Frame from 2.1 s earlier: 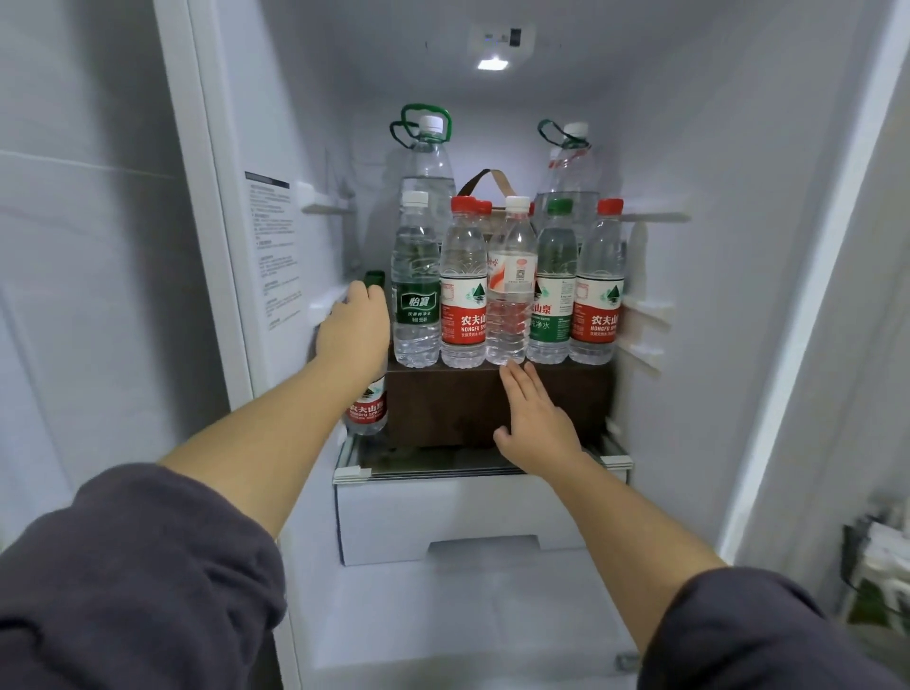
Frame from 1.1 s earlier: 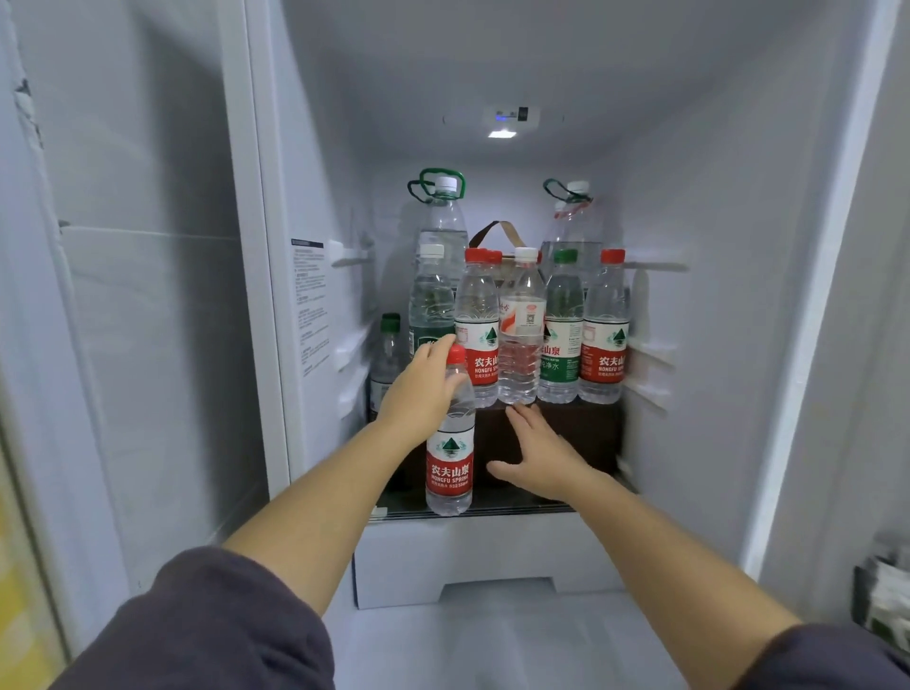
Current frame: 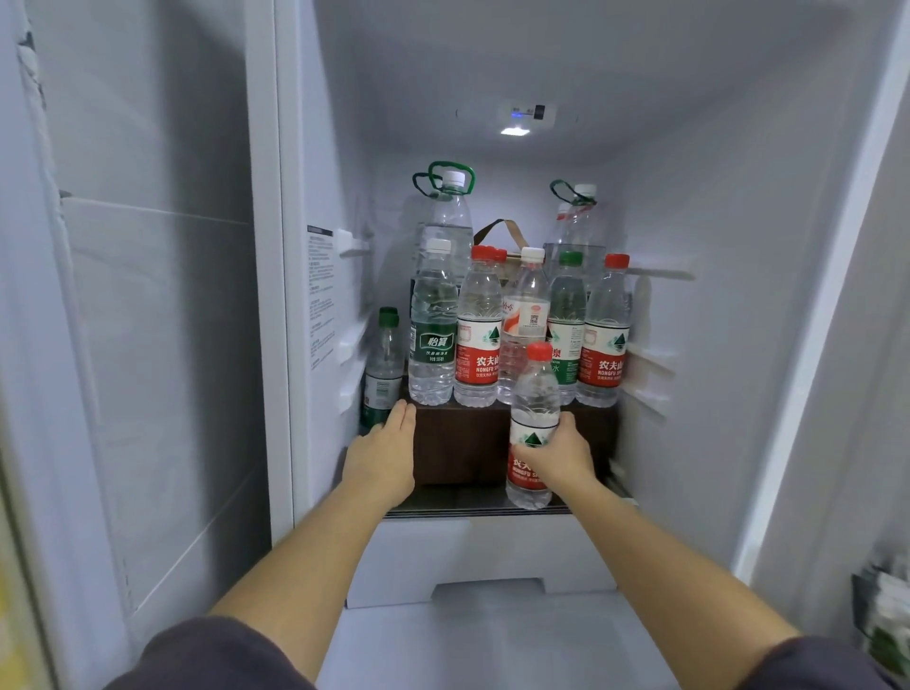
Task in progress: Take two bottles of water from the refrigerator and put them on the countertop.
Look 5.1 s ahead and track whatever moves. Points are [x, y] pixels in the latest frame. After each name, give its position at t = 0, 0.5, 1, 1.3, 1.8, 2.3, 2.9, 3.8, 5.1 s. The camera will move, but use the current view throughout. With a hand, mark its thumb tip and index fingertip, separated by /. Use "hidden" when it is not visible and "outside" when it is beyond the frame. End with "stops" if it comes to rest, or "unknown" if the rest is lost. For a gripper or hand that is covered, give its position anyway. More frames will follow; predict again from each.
red-capped water bottle with red label: [533, 427] [536, 429] [537, 430] [537, 431] [537, 431] [537, 431] [536, 431] [533, 432] [560, 449]
green-capped water bottle with green label: [382, 371] [382, 371] [389, 377] [387, 380] [386, 384] [389, 399] [453, 432] [463, 429] [471, 437]
left hand: [392, 467]/[409, 395] [389, 452]/[408, 397] [389, 328]/[389, 295] [386, 342]/[394, 308] [385, 367]/[382, 348] [412, 332]/[376, 336] [471, 351]/[446, 355] [496, 394]/[468, 376] [495, 461]/[474, 429]
right hand: [510, 446]/[544, 425] [520, 360]/[531, 358] [528, 365]/[531, 374] [527, 366]/[530, 373] [526, 366]/[528, 374] [524, 363]/[527, 372] [526, 366]/[528, 372] [514, 381]/[520, 363] [524, 462]/[551, 429]

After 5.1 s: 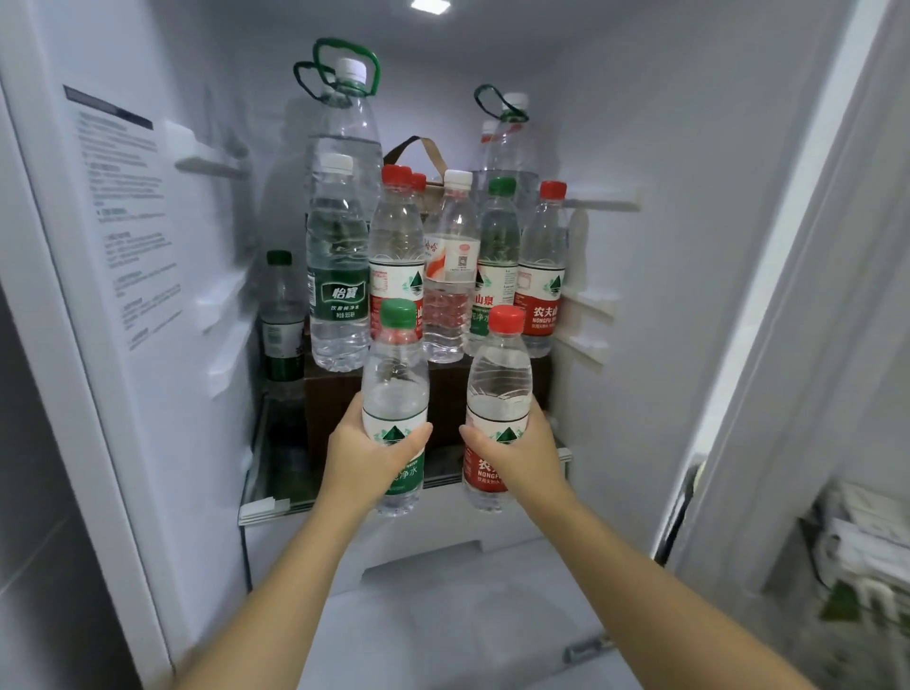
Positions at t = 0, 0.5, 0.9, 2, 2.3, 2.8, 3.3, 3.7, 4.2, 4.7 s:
red-capped water bottle with red label: [498, 410] [657, 555] outside hidden hidden hidden hidden hidden hidden hidden
green-capped water bottle with green label: [395, 408] [510, 546] outside hidden hidden hidden hidden hidden hidden hidden
left hand: [425, 431]/[398, 398] [563, 594]/[512, 525] outside unknown
right hand: [458, 429]/[486, 388] [598, 589]/[628, 525] outside unknown

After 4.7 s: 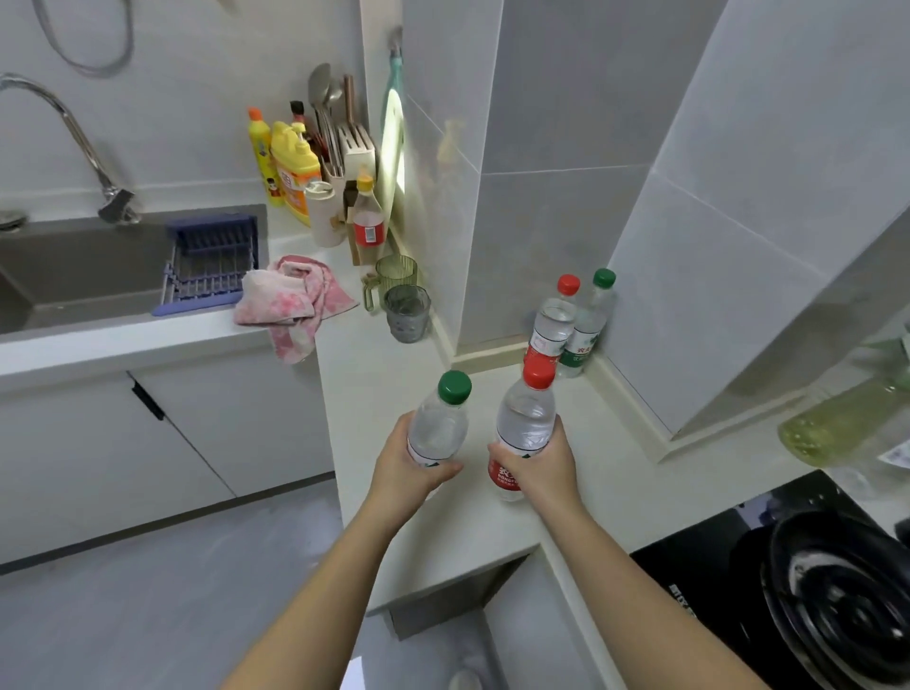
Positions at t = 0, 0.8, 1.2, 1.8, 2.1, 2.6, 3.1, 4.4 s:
red-capped water bottle with red label: [522, 430] [516, 418] [521, 370] [516, 337] [518, 336] [520, 335] [520, 336] [520, 346]
green-capped water bottle with green label: [435, 431] [449, 420] [477, 377] [477, 346] [479, 344] [480, 345] stops
left hand: [461, 466]/[437, 423] [457, 465]/[442, 432] [488, 418]/[464, 392] [485, 389]/[462, 373] [486, 388]/[464, 373] [488, 389]/[464, 371] [488, 387]/[464, 372] [395, 576]/[349, 501]
right hand: [488, 448]/[519, 423] [491, 449]/[520, 431] [499, 407]/[519, 386] [507, 384]/[526, 371] [507, 383]/[525, 373] [503, 382]/[525, 374] [505, 381]/[532, 378] [455, 545]/[483, 468]

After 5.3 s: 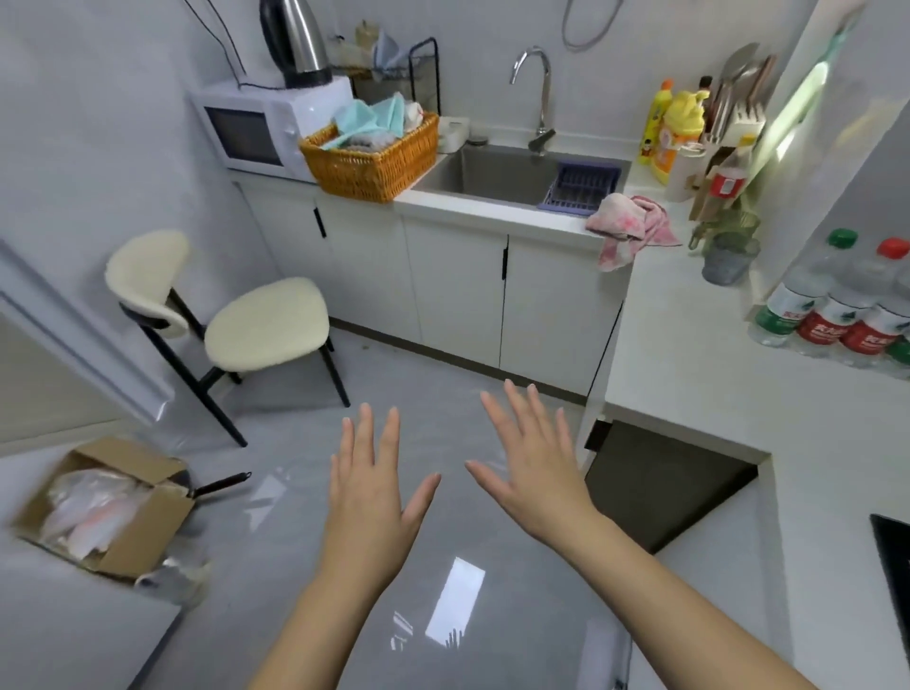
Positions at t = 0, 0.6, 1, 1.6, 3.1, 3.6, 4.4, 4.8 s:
left hand: [432, 469]/[386, 403] outside outside outside unknown
right hand: [469, 457]/[487, 388] [62, 612]/[79, 510] outside outside outside outside outside outside

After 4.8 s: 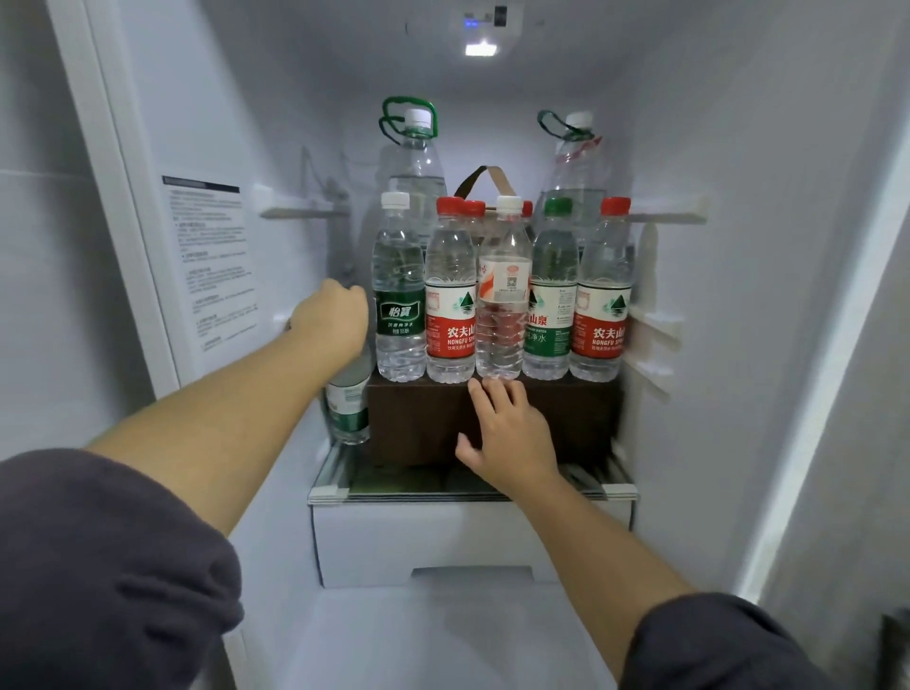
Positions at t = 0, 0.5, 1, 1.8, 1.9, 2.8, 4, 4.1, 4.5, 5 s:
green-capped water bottle with green label: [348, 380] [345, 365] [415, 414] [422, 410] [442, 409] [548, 406] [548, 408] [546, 408] [557, 406] [568, 431]
white-capped water bottle with dark green label: [398, 290] [398, 290] [398, 290] [398, 290] [398, 290] [398, 290] [439, 406] [440, 405] [444, 401] [446, 421]
left hand: [336, 328]/[339, 304] [370, 257]/[363, 244] [437, 318]/[414, 310] [371, 445]/[378, 370] [368, 445]/[375, 369] [383, 387]/[372, 357] [466, 416]/[426, 382] [469, 416]/[428, 382] [471, 427]/[433, 393] [478, 454]/[445, 425]
right hand: [459, 440]/[477, 390] [461, 429]/[476, 385] [462, 420]/[475, 375] [390, 442]/[425, 401] [408, 438]/[442, 402] [531, 331]/[537, 326] [536, 337]/[537, 332] [534, 338]/[537, 331] [514, 413]/[560, 386] [518, 451]/[560, 412]

